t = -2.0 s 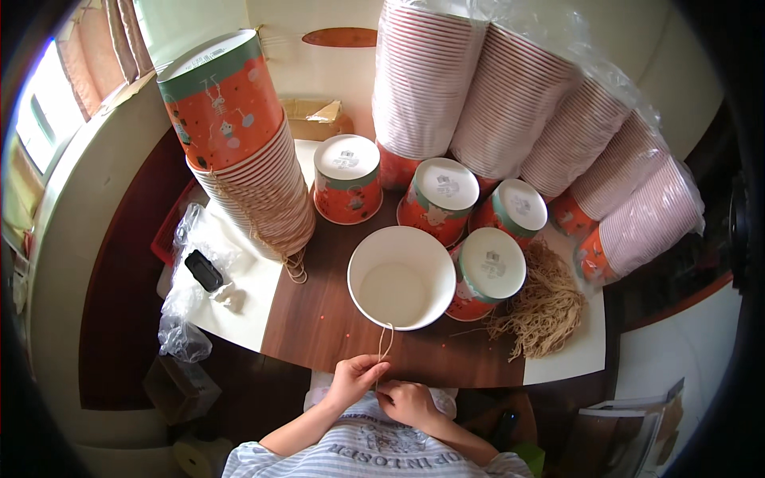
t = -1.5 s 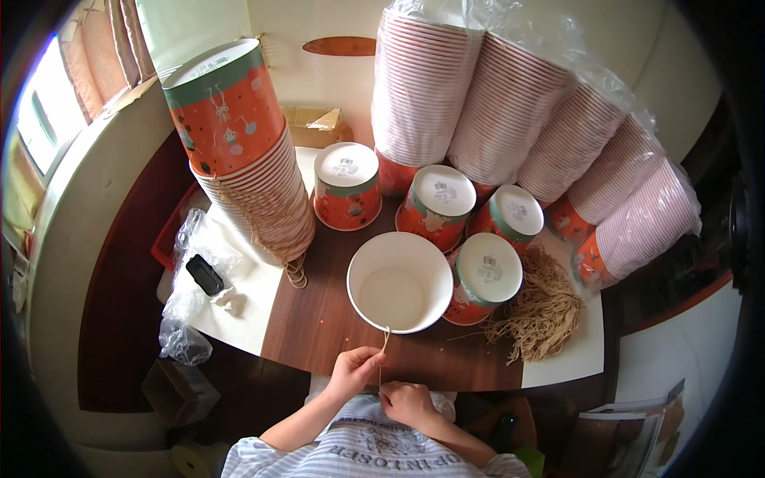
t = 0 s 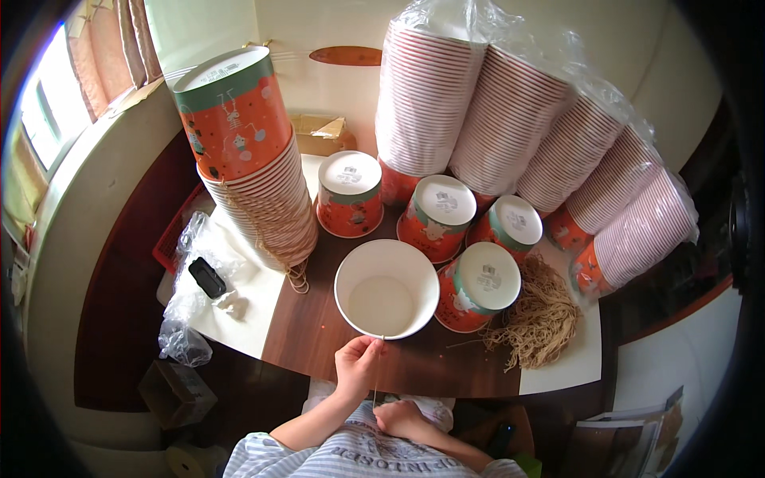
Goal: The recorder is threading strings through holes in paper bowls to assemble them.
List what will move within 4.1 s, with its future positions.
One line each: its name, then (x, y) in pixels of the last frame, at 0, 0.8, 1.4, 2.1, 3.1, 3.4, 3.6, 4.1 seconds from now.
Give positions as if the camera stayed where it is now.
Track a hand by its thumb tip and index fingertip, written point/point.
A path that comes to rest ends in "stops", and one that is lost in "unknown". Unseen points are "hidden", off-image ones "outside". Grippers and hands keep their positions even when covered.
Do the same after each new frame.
orange and green paper bowl: (386, 289) (383, 289) (412, 315) (408, 312) stops
piece of twine string: (377, 380) (427, 376) (449, 385) (443, 382) (454, 385) (455, 389) (450, 393) (442, 389)
left hand: (379, 340)/(382, 341) (328, 286)/(343, 272) (360, 334)/(359, 316) (356, 312)/(360, 298) (340, 328)/(335, 327) (309, 322)/(317, 316) (310, 321)/(316, 315) (322, 326)/(328, 323)
right hand: (378, 417)/(383, 417) (491, 406)/(488, 395) (459, 367)/(451, 365) (378, 318)/(360, 309) (424, 326)/(409, 312) (496, 374)/(496, 370) (507, 395)/(508, 397) (489, 397)/(486, 399)

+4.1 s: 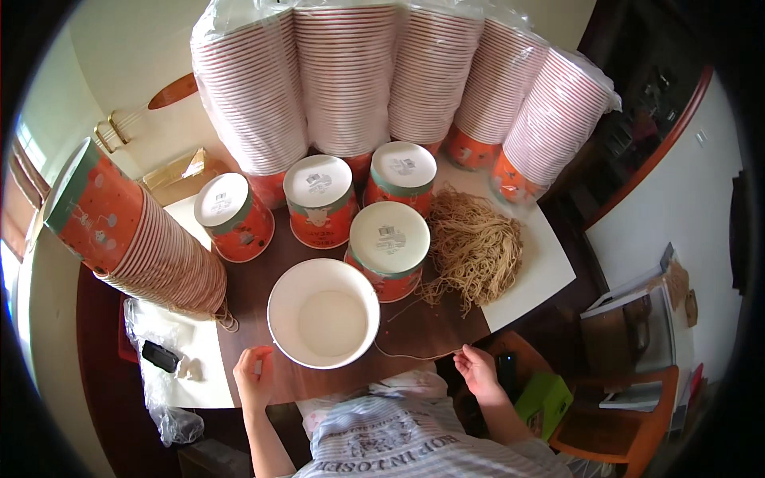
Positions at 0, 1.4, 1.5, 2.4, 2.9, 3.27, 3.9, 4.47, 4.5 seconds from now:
piece of twine string: (416, 357) (296, 316) (366, 297) (366, 296) (268, 341) (283, 328) (279, 321) stops
left hand: (264, 355)/(268, 349) (281, 333)/(278, 318) (281, 335)/(278, 319) (279, 331)/(278, 321) (223, 367)/(225, 370) (277, 328)/(279, 316) (276, 328)/(277, 326) (277, 332)/(272, 325) (277, 331)/(272, 322)
right hand: (466, 346)/(464, 348) (299, 314)/(301, 310) (290, 315)/(292, 311) (286, 318)/(286, 316) (303, 333)/(296, 324) (304, 324)/(293, 325) (294, 327)/(289, 321) (284, 336)/(281, 328) (283, 334)/(279, 326)

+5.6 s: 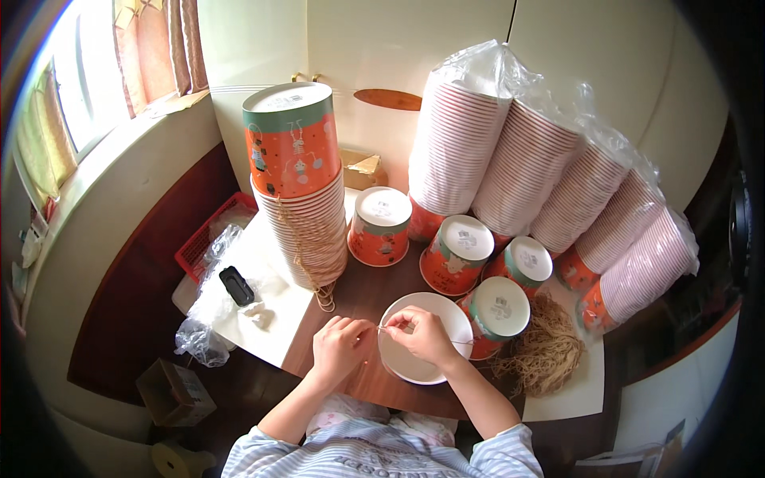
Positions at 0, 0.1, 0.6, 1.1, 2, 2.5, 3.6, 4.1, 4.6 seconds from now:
piece of twine string: (381, 327) (382, 327) (383, 329) (382, 328) (386, 329) (391, 335) (388, 338) stops
left hand: (367, 333)/(368, 327) (369, 329)/(372, 323) (373, 332)/(379, 324) (369, 320)/(366, 312) (380, 334)/(381, 329) (381, 333)/(386, 331) (377, 334)/(380, 332) (374, 347)/(377, 339) (383, 339)/(382, 340)
right hand: (389, 328)/(390, 324) (388, 328)/(389, 325) (389, 329)/(389, 325) (389, 330)/(389, 327) (389, 326)/(390, 323) (397, 336)/(398, 326) (394, 339)/(397, 335) stops

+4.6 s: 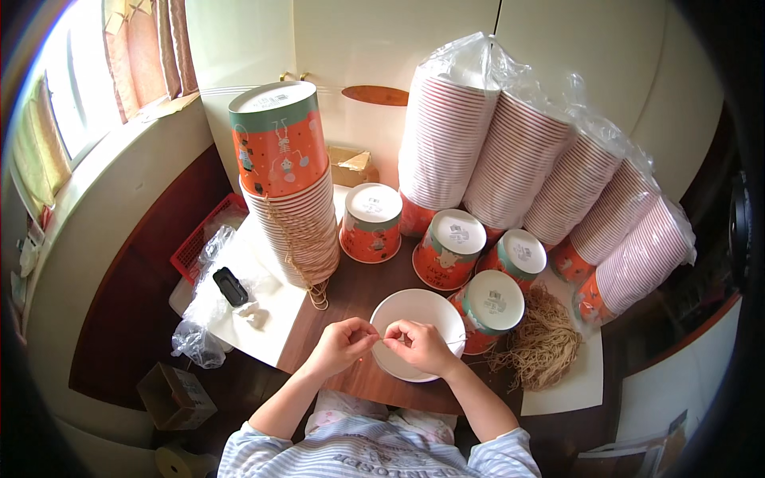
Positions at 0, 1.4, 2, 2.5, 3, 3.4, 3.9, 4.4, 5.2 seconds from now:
orange and green paper bowl: (417, 333) (409, 323) (406, 309) (418, 308) (420, 311) (419, 312) (418, 312) (421, 315) (424, 318)
piece of twine string: (381, 339) (393, 368) (419, 347) (423, 337) (428, 332) (432, 336) (430, 354) (428, 357) (435, 360)
left hand: (376, 336)/(375, 336) (356, 353)/(357, 348) (369, 347)/(380, 337) (388, 365)/(398, 352) (386, 370)/(395, 365) (380, 370)/(389, 362) (374, 365)/(379, 356) (392, 365)/(396, 364) (387, 360)/(390, 360)
right hand: (386, 341)/(388, 335) (402, 385)/(399, 379) (406, 365)/(406, 361) (412, 361)/(411, 358) (410, 360)/(405, 353) (417, 358)/(415, 357) (405, 381)/(406, 365) (399, 377)/(401, 378) (400, 378)/(406, 383)

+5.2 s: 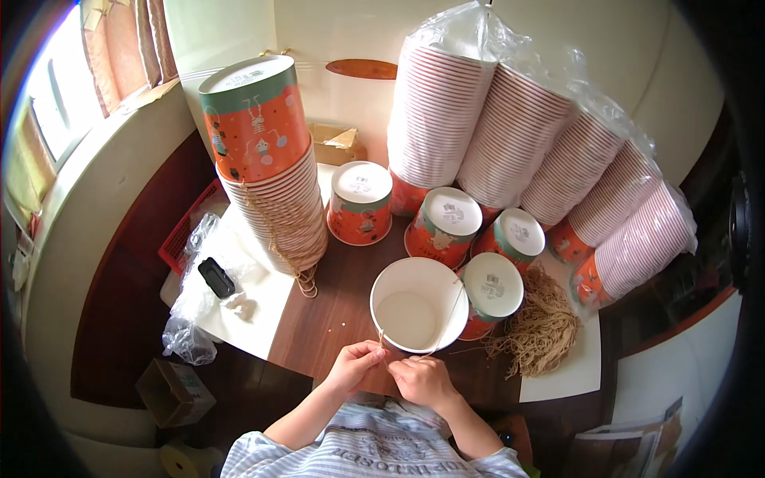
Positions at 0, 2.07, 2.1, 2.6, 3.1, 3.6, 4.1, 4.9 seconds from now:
orange and green paper bowl: (418, 305) (415, 292) (415, 292) (413, 286) (405, 285) (406, 283) (410, 285) (412, 293)
piece of twine string: (430, 349) (435, 321) (435, 321) (435, 305) (420, 297) (426, 296) (433, 312) (440, 327)
left hand: (380, 350)/(384, 349) (412, 340)/(416, 339) (412, 340)/(416, 339) (407, 335)/(409, 331) (403, 335)/(404, 334) (397, 330)/(399, 328) (407, 329)/(406, 331) (359, 269)/(361, 253)
right hand: (395, 368)/(401, 374) (405, 359)/(411, 359) (405, 359)/(411, 358) (415, 338)/(421, 331) (414, 333)/(416, 332) (409, 332)/(410, 332) (401, 352)/(404, 346) (428, 364)/(430, 365)

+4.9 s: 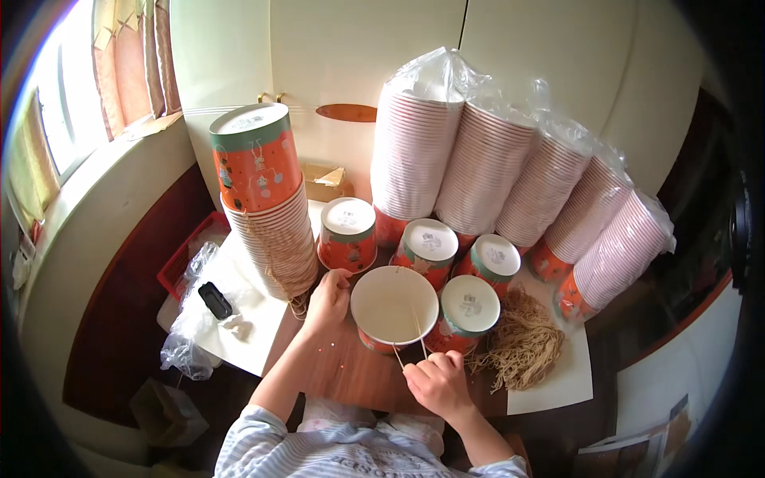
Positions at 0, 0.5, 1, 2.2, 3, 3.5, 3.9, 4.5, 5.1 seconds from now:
orange and green paper bowl: (393, 308) (393, 317) (379, 352) (249, 91) (254, 151) stops
piece of twine string: (422, 341) (423, 340) (425, 305) (294, 96) (257, 220) stops
orange and green paper bowl: (465, 313) (465, 313) (465, 313) (465, 313) (465, 313) (465, 313) (465, 313) (465, 314) (438, 326)
left hand: (346, 290)/(348, 275) (345, 320)/(357, 310) (323, 342)/(331, 335) (224, 114)/(230, 118) (235, 167)/(243, 168) (234, 166)/(244, 166) (235, 234)/(230, 229) (334, 254)/(331, 224) (359, 338)/(348, 294)
right hand: (412, 374)/(413, 374) (438, 341)/(438, 341) (434, 311)/(437, 308) (303, 99)/(306, 109) (286, 168)/(302, 156) (293, 170)/(304, 159) (335, 264)/(335, 262) (448, 333)/(459, 315) (493, 316)/(486, 313)

